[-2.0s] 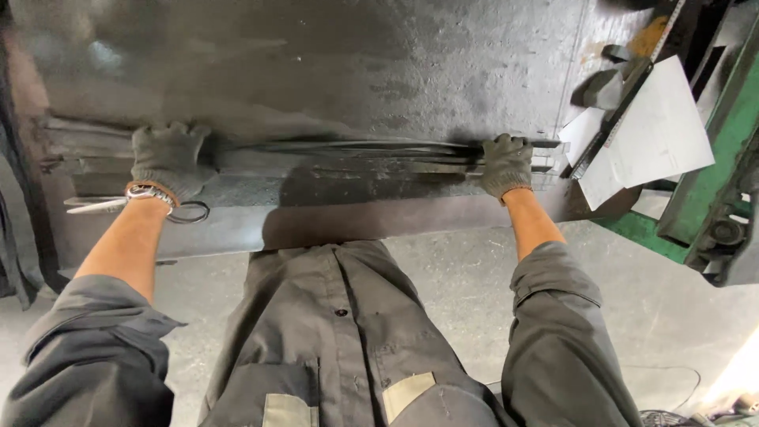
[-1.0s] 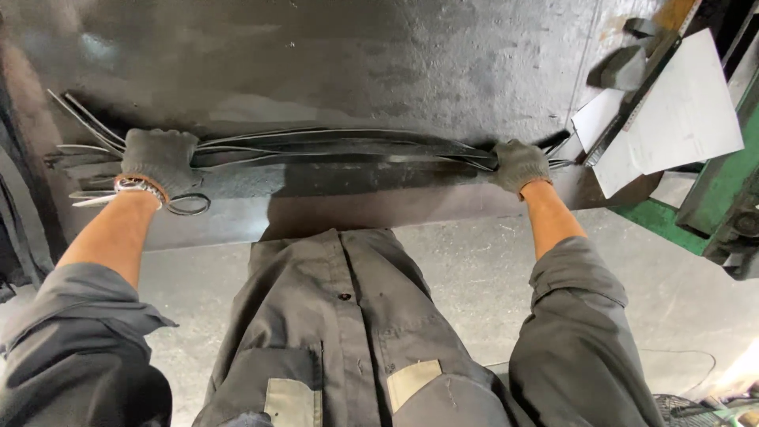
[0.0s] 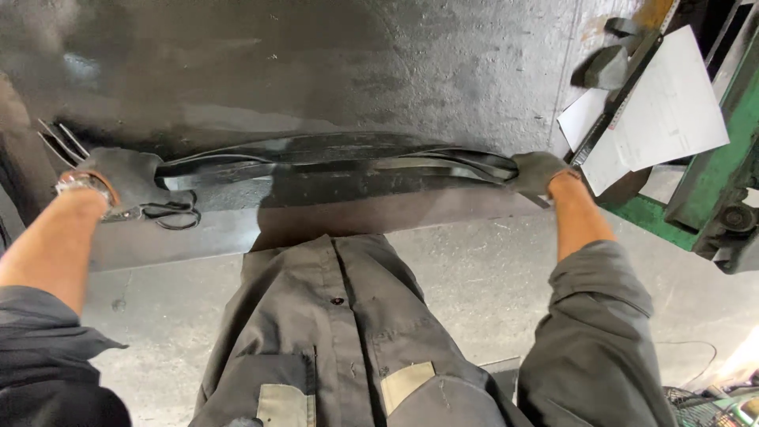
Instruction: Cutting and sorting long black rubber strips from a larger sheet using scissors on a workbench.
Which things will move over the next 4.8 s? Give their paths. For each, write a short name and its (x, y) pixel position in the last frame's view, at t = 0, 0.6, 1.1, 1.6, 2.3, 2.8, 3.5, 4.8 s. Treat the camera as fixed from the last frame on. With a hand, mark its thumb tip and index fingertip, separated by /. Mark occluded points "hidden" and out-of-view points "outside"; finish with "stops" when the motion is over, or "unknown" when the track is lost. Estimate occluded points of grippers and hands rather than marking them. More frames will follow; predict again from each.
bundle of long black rubber strips: (338, 155) (306, 71) (268, 112) stops
large metal scissors: (152, 211) (152, 211) (152, 211) (152, 211) (135, 196) (128, 210) (245, 156) (260, 217)
large black rubber sheet: (314, 77) (314, 77) (314, 77) (314, 77) (314, 77) (314, 77) (250, 27) (279, 122)
right hand: (504, 189)/(517, 172) (572, 116)/(585, 98) (517, 71)/(535, 44) (424, 178)/(447, 174) (414, 163)/(433, 160) outside outside outside

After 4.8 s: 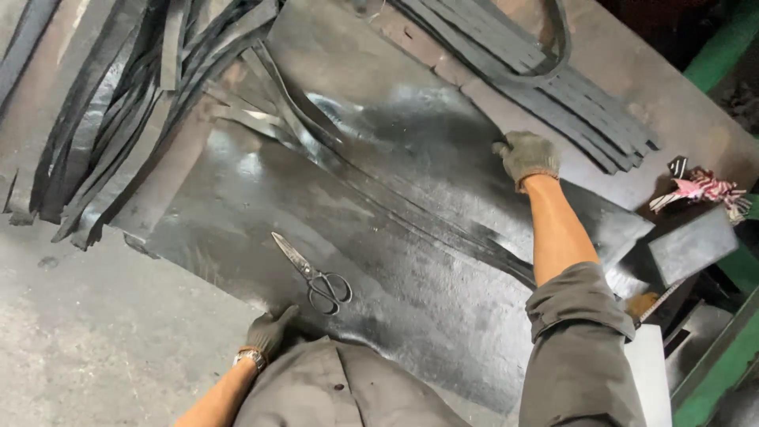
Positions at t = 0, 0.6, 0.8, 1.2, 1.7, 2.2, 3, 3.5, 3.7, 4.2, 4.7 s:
large black rubber sheet: (379, 219) (376, 216) (373, 211) (371, 226) (368, 233) (363, 233) (388, 237) (394, 239) (388, 235) (375, 241) (375, 241)
left hand: (295, 309)/(288, 311) (287, 299)/(286, 305) (275, 291)/(282, 295) (250, 277)/(258, 280) (254, 286)/(259, 282) (264, 299)/(264, 291) (158, 331)/(156, 326) (211, 316)/(208, 315) (231, 305)/(228, 304) (292, 280)/(289, 266) (259, 205)/(239, 190)
right hand: (493, 146)/(509, 145) (474, 166)/(481, 168) (418, 270)/(426, 270) (422, 378)/(411, 385) (453, 360)/(440, 351) (451, 360)/(447, 353) (439, 355)/(430, 348) (437, 357)/(426, 348) (417, 355)/(407, 356) (372, 372)/(369, 377) (392, 311)/(393, 312)

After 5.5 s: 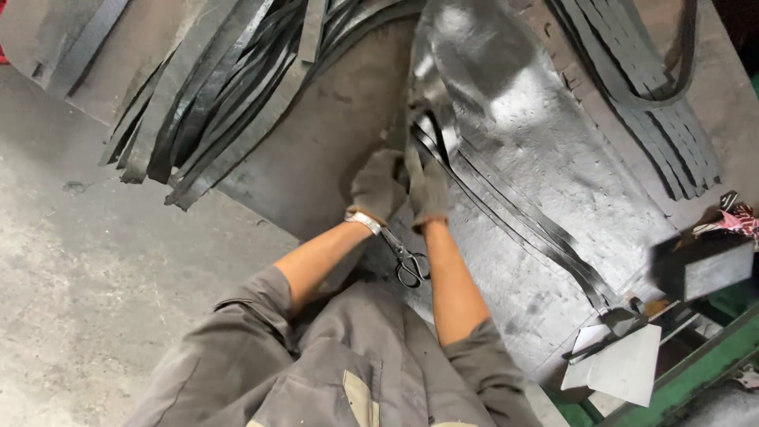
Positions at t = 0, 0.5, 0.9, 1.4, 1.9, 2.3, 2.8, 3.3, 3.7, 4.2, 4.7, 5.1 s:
large metal scissors: (402, 254) (402, 254) (402, 254) (402, 254) (397, 245) (396, 250) (408, 300) (425, 349) (457, 387) (524, 392) (559, 385) (568, 388)
large black rubber sheet: (498, 208) (506, 200) (501, 201) (470, 200) (470, 200) (470, 200) (465, 206) (464, 216) (462, 225) (473, 245) (480, 233) (502, 259)
left hand: (402, 169)/(398, 157) (390, 136)/(382, 119) (345, 90)/(347, 82) outside (382, 43)/(383, 15) (361, 242)/(359, 242) (408, 286)/(397, 292) (417, 337)/(413, 345) (423, 379)/(431, 379) (459, 391)/(458, 395) (512, 363)/(500, 355) (525, 385)/(512, 377)
right hand: (410, 156)/(421, 160) (410, 146)/(419, 150) (395, 148)/(406, 148) (373, 210)/(374, 209) (398, 254)/(417, 235) (401, 266)/(412, 256) (425, 326)/(431, 309) (444, 378)/(450, 357) (466, 416)/(480, 393) (529, 421)/(543, 409) (565, 412)/(574, 401) (577, 414)/(585, 403)

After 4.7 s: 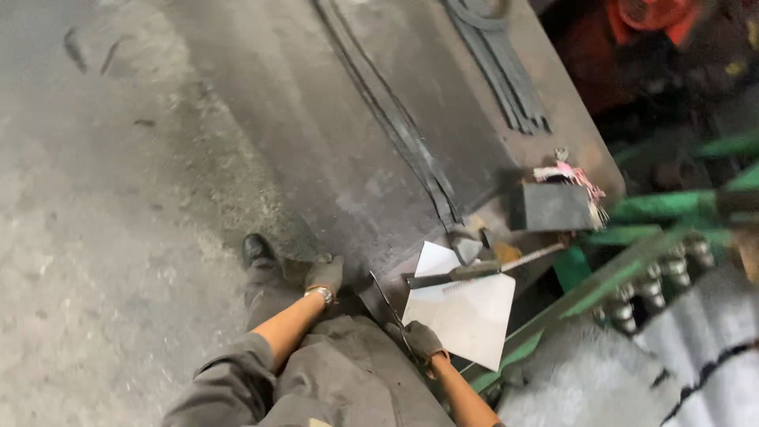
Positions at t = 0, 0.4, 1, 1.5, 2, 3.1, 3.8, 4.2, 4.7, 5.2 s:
large metal scissors: (393, 313) (401, 318) (391, 307) (381, 302) (377, 297) (377, 298) (376, 293) (366, 281) stops
large black rubber sheet: (344, 119) (354, 128) (387, 159) (403, 182) (408, 192) (409, 198) (406, 197) stops
left hand: (340, 259)/(332, 258) (340, 255)/(331, 260) (355, 276)/(349, 274) (357, 280)/(355, 286) (357, 280)/(357, 284) (358, 281)/(359, 287) (352, 277)/(354, 279) (354, 279)/(356, 283) (346, 263)/(333, 255) (341, 263)/(323, 247)
right hand: (388, 328)/(407, 336) (401, 331)/(419, 338) (394, 319)/(402, 333) (383, 317)/(395, 321) (380, 314)/(392, 321) (378, 321)/(388, 321) (376, 317)/(388, 317) (364, 299)/(375, 310) (363, 300)/(374, 306) (366, 307)/(364, 305)

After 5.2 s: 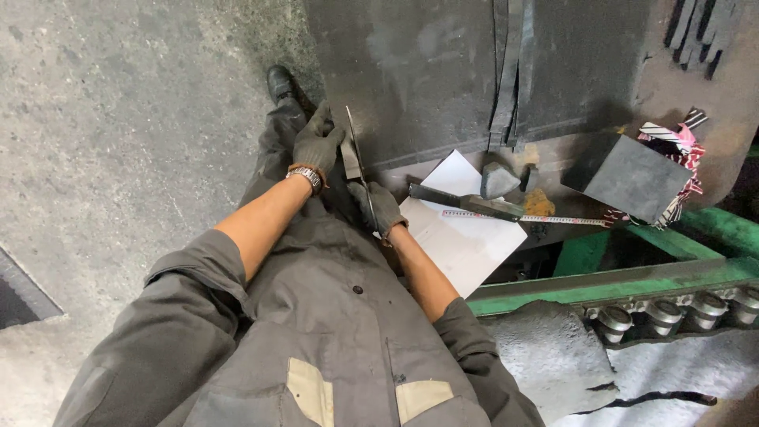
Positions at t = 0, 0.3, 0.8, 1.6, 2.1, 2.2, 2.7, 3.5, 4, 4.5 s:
large metal scissors: (359, 164) (361, 163) (359, 163) (356, 130) (354, 132) (354, 136) (352, 110) (347, 95) (345, 99) (340, 54)
large black rubber sheet: (463, 74) (466, 73) (471, 71) (471, 47) (472, 40) (471, 39) (472, 28) (470, 10) outside outside
left hand: (342, 130)/(329, 99) (346, 127)/(328, 97) (343, 126)/(327, 99) (336, 91)/(321, 62) (337, 80)/(320, 54) (336, 83)/(320, 56) (336, 84)/(324, 55) (329, 37)/(310, 4) (323, 38)/(315, 8) (329, 40)/(332, 32)
right hand: (353, 193)/(353, 188) (353, 187)/(365, 195) (352, 187)/(365, 193) (348, 160)/(360, 163) (358, 154)/(364, 164) (358, 155)/(364, 164) (352, 138)/(361, 146) (351, 122)/(357, 132) (351, 130)/(356, 130) (335, 95)/(347, 105)

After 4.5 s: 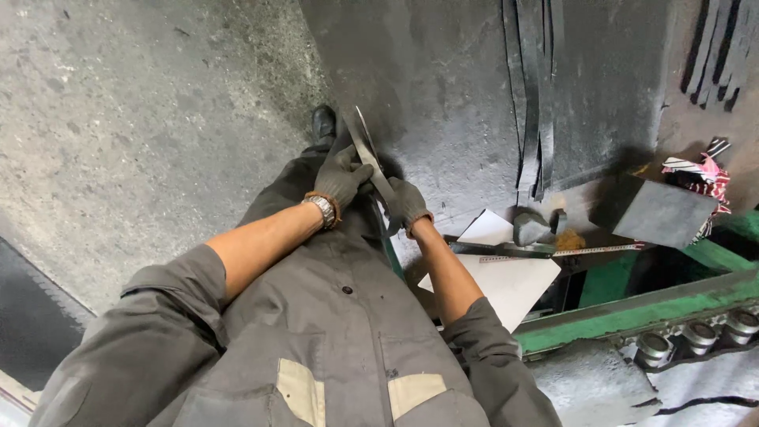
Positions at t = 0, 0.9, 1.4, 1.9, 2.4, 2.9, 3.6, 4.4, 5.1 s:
large metal scissors: (374, 154) (369, 155) (361, 125) (358, 124) (357, 126) (350, 95) (347, 97) (336, 55) (336, 59)
large black rubber sheet: (486, 97) (486, 88) (489, 68) (486, 66) (484, 62) (488, 45) (486, 47) (481, 21) (479, 9)
left hand: (371, 167)/(370, 152) (351, 120)/(350, 121) (352, 125)/(353, 128) (336, 82)/(336, 88) (333, 82)/(334, 86) (333, 74)/(330, 82) (321, 38)/(325, 45) (321, 32)/(325, 44) outside
right hand: (375, 191)/(385, 194) (374, 189)/(383, 191) (366, 162)/(376, 162) (366, 159)/(373, 162) (366, 156)/(374, 159) (359, 126)/(368, 133) (355, 122)/(363, 131) (347, 93)/(356, 101) (343, 87)/(353, 99)

